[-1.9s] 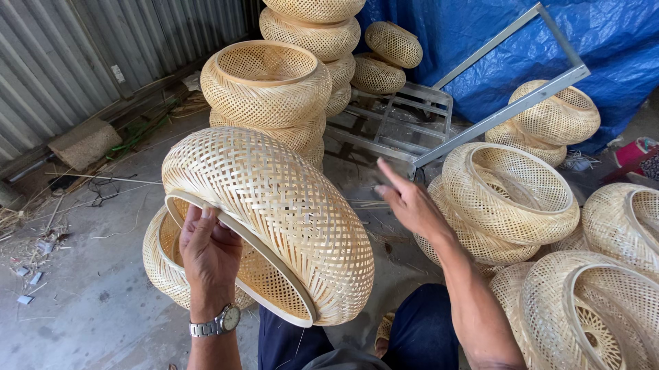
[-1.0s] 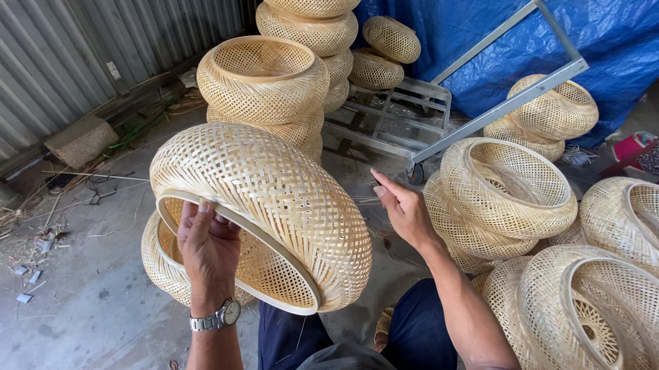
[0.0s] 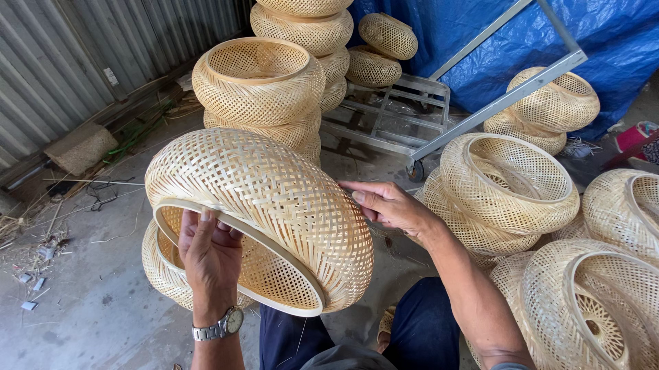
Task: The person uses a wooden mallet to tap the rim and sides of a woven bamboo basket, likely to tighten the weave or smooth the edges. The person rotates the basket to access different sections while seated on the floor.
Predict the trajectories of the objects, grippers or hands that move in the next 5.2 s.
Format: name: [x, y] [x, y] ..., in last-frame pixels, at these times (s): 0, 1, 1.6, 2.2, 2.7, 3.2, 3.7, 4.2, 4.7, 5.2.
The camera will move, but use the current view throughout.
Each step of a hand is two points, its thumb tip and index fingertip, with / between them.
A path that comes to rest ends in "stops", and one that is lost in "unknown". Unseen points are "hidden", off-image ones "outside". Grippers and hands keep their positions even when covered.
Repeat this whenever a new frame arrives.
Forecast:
round woven bamboo basket: [259, 219] [261, 222] [275, 220] [298, 219] [276, 208] [260, 213] [250, 214] [247, 217] [239, 218] [236, 218]
knife with a wooden handle: hidden hidden [377, 185] [418, 199] [409, 264] [394, 274] [385, 333] [418, 282] [348, 233] [348, 230]
left hand: [206, 211]/[205, 192] [213, 211]/[209, 192] [264, 217]/[256, 195] [232, 201]/[237, 185] [262, 179]/[262, 162] [278, 207]/[279, 197] [270, 217]/[272, 204] [272, 227]/[274, 209] [284, 228]/[285, 215] [281, 229]/[285, 216]
right hand: [356, 196]/[341, 185] [373, 193]/[366, 182] [366, 212]/[367, 165] [395, 229]/[391, 184] [382, 252]/[387, 206] [366, 262]/[371, 221] [383, 279]/[373, 281] [416, 238]/[400, 223] [341, 251]/[329, 198] [333, 237]/[311, 208]

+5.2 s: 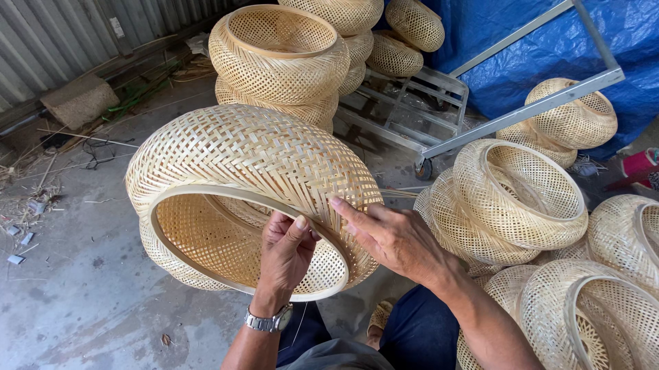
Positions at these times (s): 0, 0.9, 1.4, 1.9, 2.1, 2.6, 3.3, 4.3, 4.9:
round woven bamboo basket: [254, 201] [257, 203] [257, 203] [258, 203] [260, 205] [269, 206] [300, 203] [283, 198] [294, 200]
knife with a wooden handle: [372, 229] [371, 224] [374, 225] [370, 219] [376, 220] [389, 197] [444, 248] [418, 290] [393, 330]
left hand: [301, 219]/[305, 205] [298, 218]/[303, 202] [300, 222]/[305, 204] [304, 224]/[308, 209] [306, 224]/[308, 210] [249, 205]/[280, 187] [276, 170]/[280, 160] [325, 193]/[319, 178] [344, 194]/[342, 179]
right hand: [353, 234]/[336, 201] [360, 235]/[358, 187] [348, 243]/[345, 202] [347, 234]/[341, 203] [350, 229]/[345, 204] [356, 231]/[372, 161] [409, 234]/[422, 181] [394, 250]/[406, 218] [399, 279]/[387, 278]

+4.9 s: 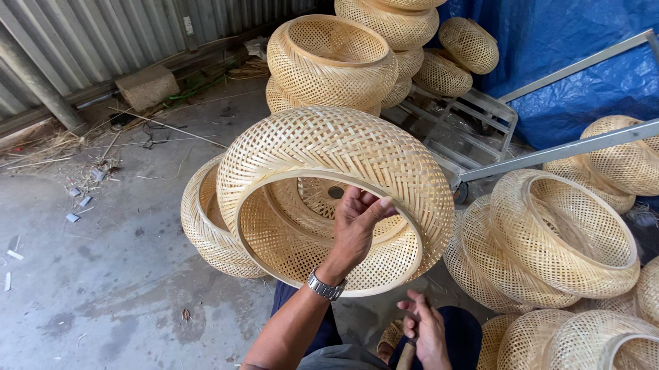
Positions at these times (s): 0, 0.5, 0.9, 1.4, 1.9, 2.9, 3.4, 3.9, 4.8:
round woven bamboo basket: [335, 199] [332, 201] [334, 204] [340, 199] [326, 180] [351, 202] [360, 209] stops
knife with a wooden handle: [410, 347] [461, 280] [450, 251] [456, 307] [445, 304] [465, 229] [486, 208] [477, 294] hidden
left hand: [385, 201]/[384, 186] [377, 208]/[376, 191] [330, 192]/[344, 185] [320, 150]/[323, 145] [324, 170]/[325, 158] [335, 202]/[350, 186] [362, 205]/[367, 196] [391, 226]/[393, 216] [395, 231]/[396, 219]
right hand: [423, 297]/[410, 294] [421, 256]/[458, 213] [400, 268]/[453, 210] [419, 267]/[461, 232] [424, 262]/[440, 238] [428, 250]/[443, 193] [491, 220]/[494, 189] [437, 231]/[447, 184] [427, 236]/[438, 195]

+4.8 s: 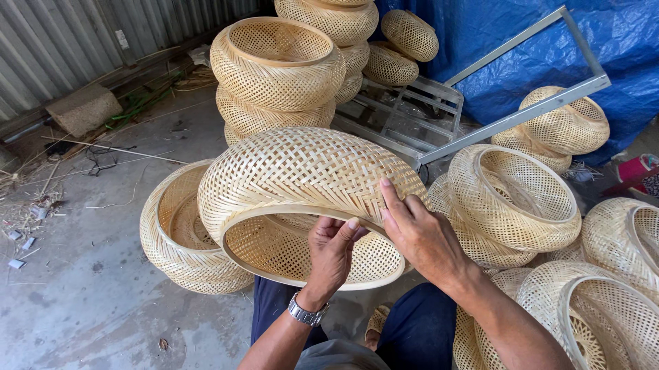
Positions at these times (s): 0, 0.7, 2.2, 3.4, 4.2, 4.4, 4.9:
round woven bamboo basket: [312, 207] [314, 209] [309, 210] [291, 196] [278, 193] [274, 196] [275, 198]
knife with a wooden handle: hidden hidden [466, 235] [398, 183] [428, 260] [429, 245] [390, 215]
left hand: [353, 222]/[353, 210] [342, 224]/[342, 213] [318, 227]/[321, 215] [270, 186]/[272, 174] [256, 153]/[256, 140] [256, 154]/[255, 145] [260, 161]/[258, 149]
right hand: [383, 221]/[385, 180] [433, 213]/[430, 187] [390, 225]/[366, 190] [373, 214]/[385, 154] [393, 217]/[400, 191] [406, 213]/[403, 193] [381, 220]/[382, 184]

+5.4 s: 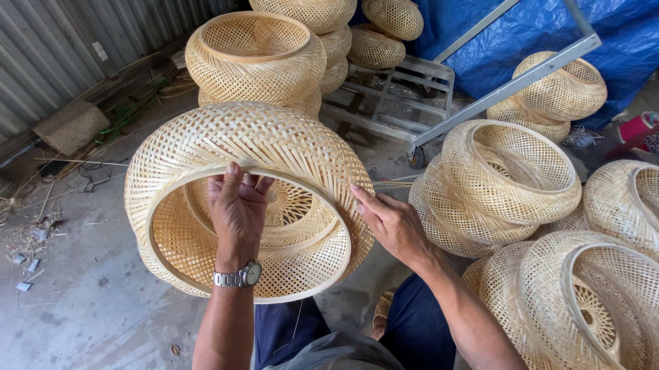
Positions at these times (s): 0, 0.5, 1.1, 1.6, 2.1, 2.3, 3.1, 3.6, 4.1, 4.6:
round woven bamboo basket: [250, 201] [246, 202] [243, 190] [247, 195] [251, 197] stops
knife with a wooden handle: hidden hidden hidden [367, 206] [417, 185] [414, 183] [407, 182] [441, 177] [412, 189] [418, 175]
left hand: [231, 166]/[229, 154] [213, 168]/[212, 157] [218, 180]/[216, 168] [223, 198]/[223, 189] [227, 196]/[229, 187] [229, 197]/[231, 186] [229, 199]/[232, 189] [225, 199]/[228, 189] [227, 199]/[230, 192] [228, 199]/[231, 194]
right hand: [359, 211]/[353, 185] [408, 185]/[408, 166] [379, 199]/[375, 177] [357, 211]/[355, 169] [340, 198]/[318, 160] [337, 198]/[309, 161] [328, 201]/[301, 181] [365, 140]/[353, 111] [341, 202]/[316, 161] [337, 204]/[303, 180]

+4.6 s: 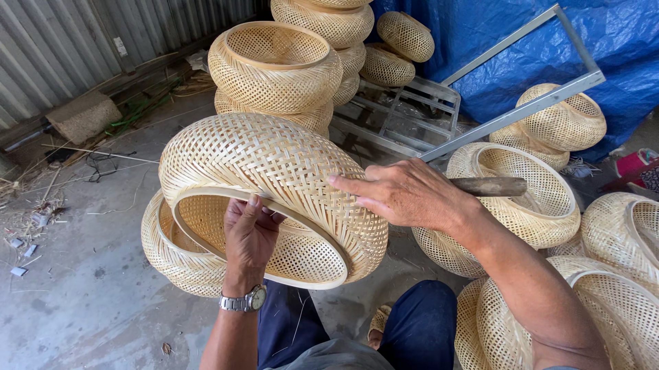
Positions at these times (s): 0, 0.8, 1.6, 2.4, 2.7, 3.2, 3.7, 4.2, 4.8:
round woven bamboo basket: [274, 199] [275, 200] [278, 201] [303, 213] [307, 214] [304, 214] [292, 198] [270, 191] [275, 193]
knife with a wooden handle: [443, 186] [434, 192] [433, 180] [431, 182] [440, 195] [448, 196] [478, 180] [420, 205] hidden
left hand: [252, 196]/[255, 191] [245, 194]/[251, 186] [251, 194]/[258, 190] [261, 180]/[270, 181] [265, 181]/[275, 182] [258, 181]/[267, 181] [260, 179]/[267, 174] [280, 185]/[282, 178] [282, 191]/[283, 182]
right hand: [360, 208]/[330, 182] [363, 203]/[338, 181] [361, 209]/[328, 190] [362, 215]/[328, 210] [358, 227]/[330, 215] [372, 200]/[349, 182] [416, 146]/[403, 118] [360, 199]/[349, 156] [361, 166]/[353, 140]

